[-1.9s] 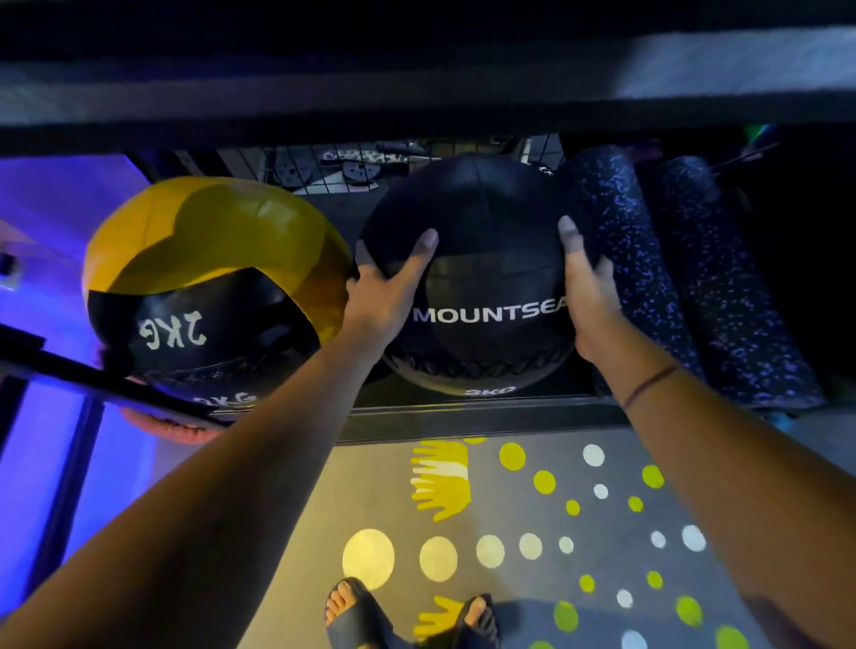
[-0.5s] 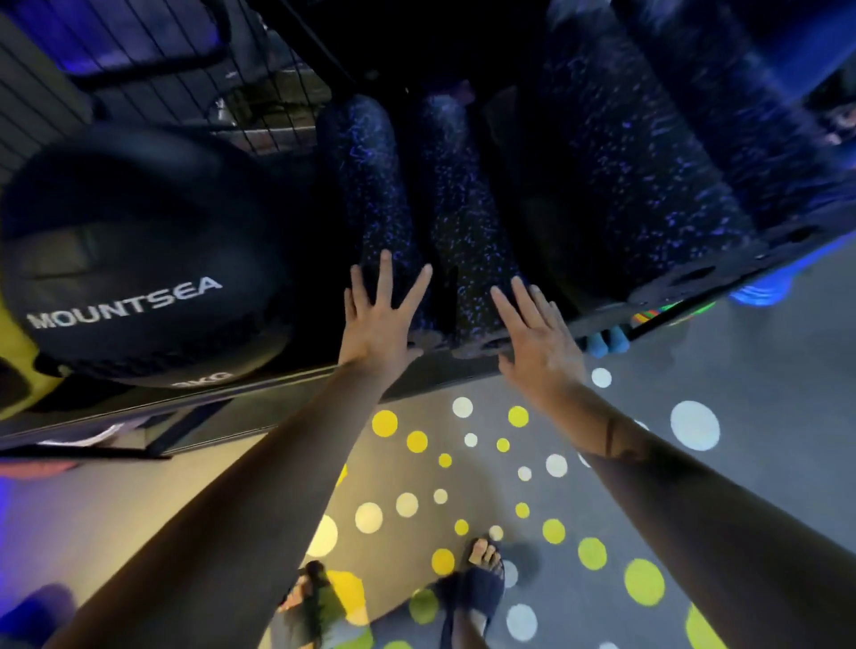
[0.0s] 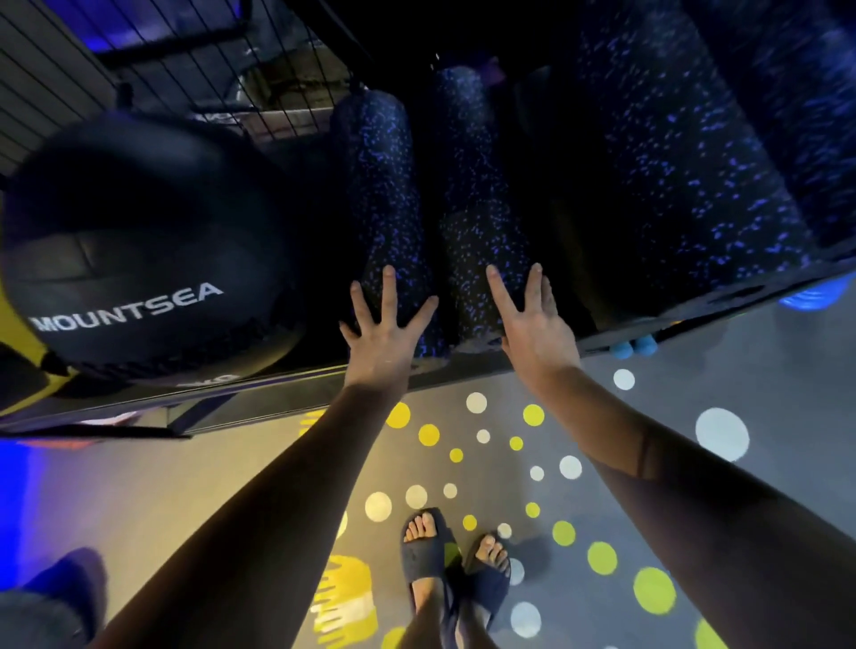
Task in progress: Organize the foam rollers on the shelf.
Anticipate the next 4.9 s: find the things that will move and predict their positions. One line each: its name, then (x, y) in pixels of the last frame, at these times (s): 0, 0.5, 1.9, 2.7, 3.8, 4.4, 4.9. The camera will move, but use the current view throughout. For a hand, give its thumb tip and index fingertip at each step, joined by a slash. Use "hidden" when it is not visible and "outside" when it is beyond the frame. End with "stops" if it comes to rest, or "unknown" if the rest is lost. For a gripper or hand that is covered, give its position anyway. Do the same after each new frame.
large blue-speckled black foam roller: (796, 114) (796, 114) (796, 114) (796, 114) outside outside outside
left hand: (393, 356)/(431, 293) (399, 353)/(433, 288) (513, 343)/(536, 271) (516, 323)/(530, 265) (740, 284)/(795, 170) (721, 274)/(788, 170) outside
right hand: (512, 348)/(501, 271) (506, 348)/(500, 278) (602, 317)/(617, 325) (739, 284)/(778, 180) outside (779, 320)/(784, 320) (828, 298)/(830, 295)

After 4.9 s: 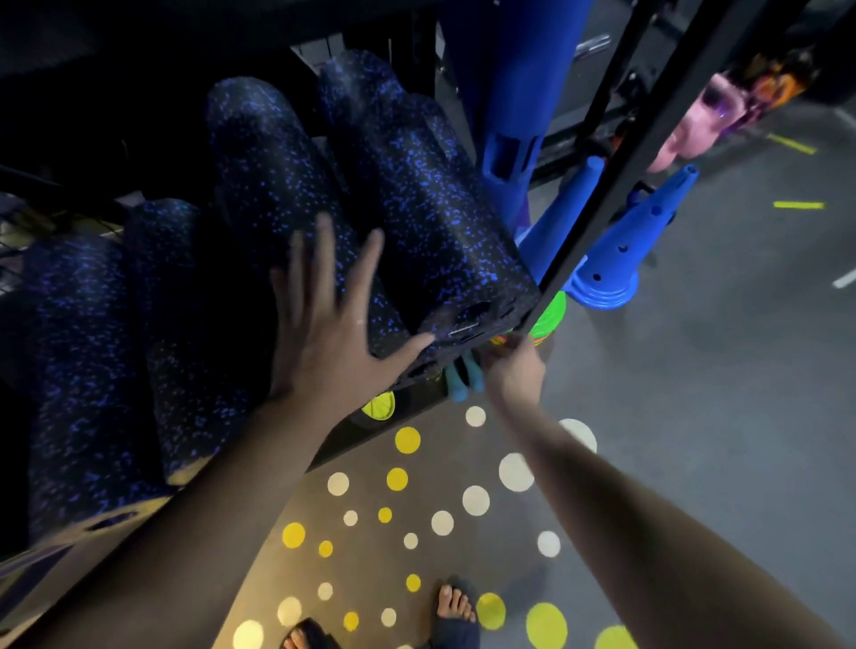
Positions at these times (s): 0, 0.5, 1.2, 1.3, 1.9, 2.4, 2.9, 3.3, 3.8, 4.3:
large blue-speckled black foam roller: (425, 198) (430, 200) (433, 197) (434, 199) (437, 208) (433, 204) (428, 211) (417, 217) (424, 213) (442, 241)
left hand: (424, 333)/(365, 231) (472, 303)/(470, 215) (465, 285)/(449, 195) (465, 287)/(449, 197) (463, 313)/(459, 228) (473, 306)/(465, 224) (409, 320)/(366, 229) (332, 372)/(331, 276) (338, 383)/(324, 281) (157, 491)/(110, 378)
right hand: (487, 347)/(498, 339) (515, 311)/(531, 261) (528, 335)/(524, 276) (527, 334)/(524, 278) (526, 331)/(529, 270) (530, 344)/(545, 286) (516, 333)/(542, 270) (483, 321)/(469, 250) (480, 345)/(469, 263) (343, 484)/(311, 368)

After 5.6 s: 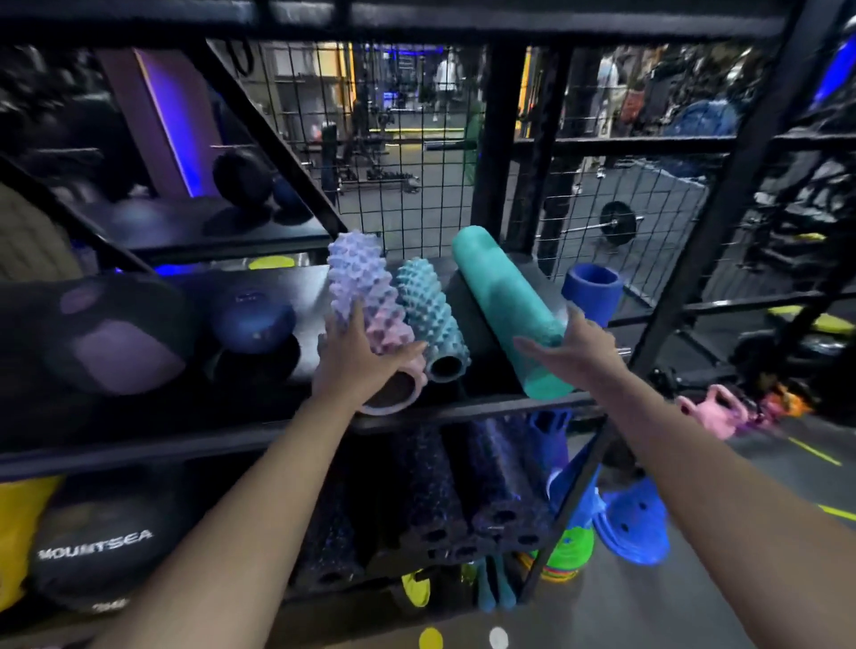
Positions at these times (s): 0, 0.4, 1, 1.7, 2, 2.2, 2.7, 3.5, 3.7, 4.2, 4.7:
pink and lilac knobbly foam roller: (374, 321) (379, 319) (376, 315) (445, 298) (427, 310) (406, 312) (369, 316) (397, 315) stops
smooth green foam roller: (512, 308) (523, 307) (488, 266) (556, 288) (558, 279) (527, 251) (430, 300) (467, 310) stops
small teal knobbly foam roller: (432, 318) (432, 318) (432, 318) (432, 318) (432, 318) (432, 318) (432, 318) (512, 309) (516, 315) stops
left hand: (429, 345)/(357, 295) (425, 358)/(376, 305) (422, 355)/(377, 305) (465, 293)/(436, 289) (455, 347)/(425, 304) (441, 346)/(402, 306) (389, 339)/(346, 318) (435, 342)/(409, 310) (434, 342)/(406, 308) (448, 351)/(417, 308) (495, 393)/(453, 333)
right hand: (514, 343)/(575, 305) (530, 349)/(560, 340) (506, 282)/(519, 299) (583, 302)/(586, 310) (586, 296)/(593, 302) (546, 284)/(566, 272) (424, 346)/(470, 307) (525, 320)/(533, 318) (527, 330)/(543, 316) (521, 336)/(539, 319) (522, 344)/(544, 324)

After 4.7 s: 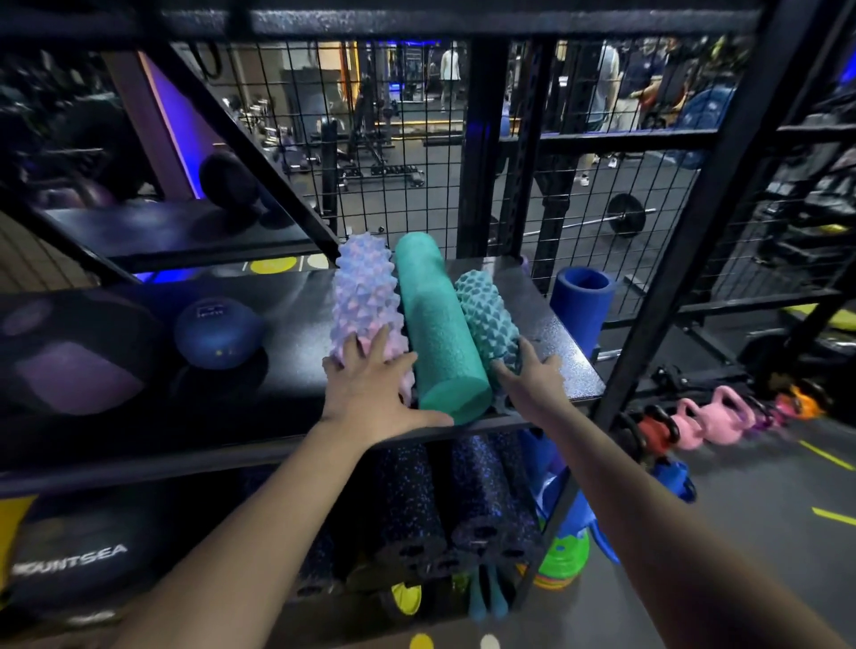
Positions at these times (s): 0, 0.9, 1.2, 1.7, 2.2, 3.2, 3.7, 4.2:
small teal knobbly foam roller: (491, 332) (491, 307) stops
black and purple medicine ball: (74, 352) (74, 352) (74, 352) (32, 350) outside outside outside outside
small blue ball: (218, 332) (218, 332) (195, 329) (204, 329) (136, 390) outside stops
left hand: (452, 419)/(416, 351) (199, 332)/(187, 313) (60, 356)/(10, 290) (32, 373)/outside outside outside outside outside
right hand: (492, 361)/(518, 337) (312, 323)/(327, 314) (133, 360)/(189, 289) (154, 364)/(207, 310) (93, 445)/(151, 353) outside/(29, 329) outside/(56, 300) (6, 323)/(58, 344)

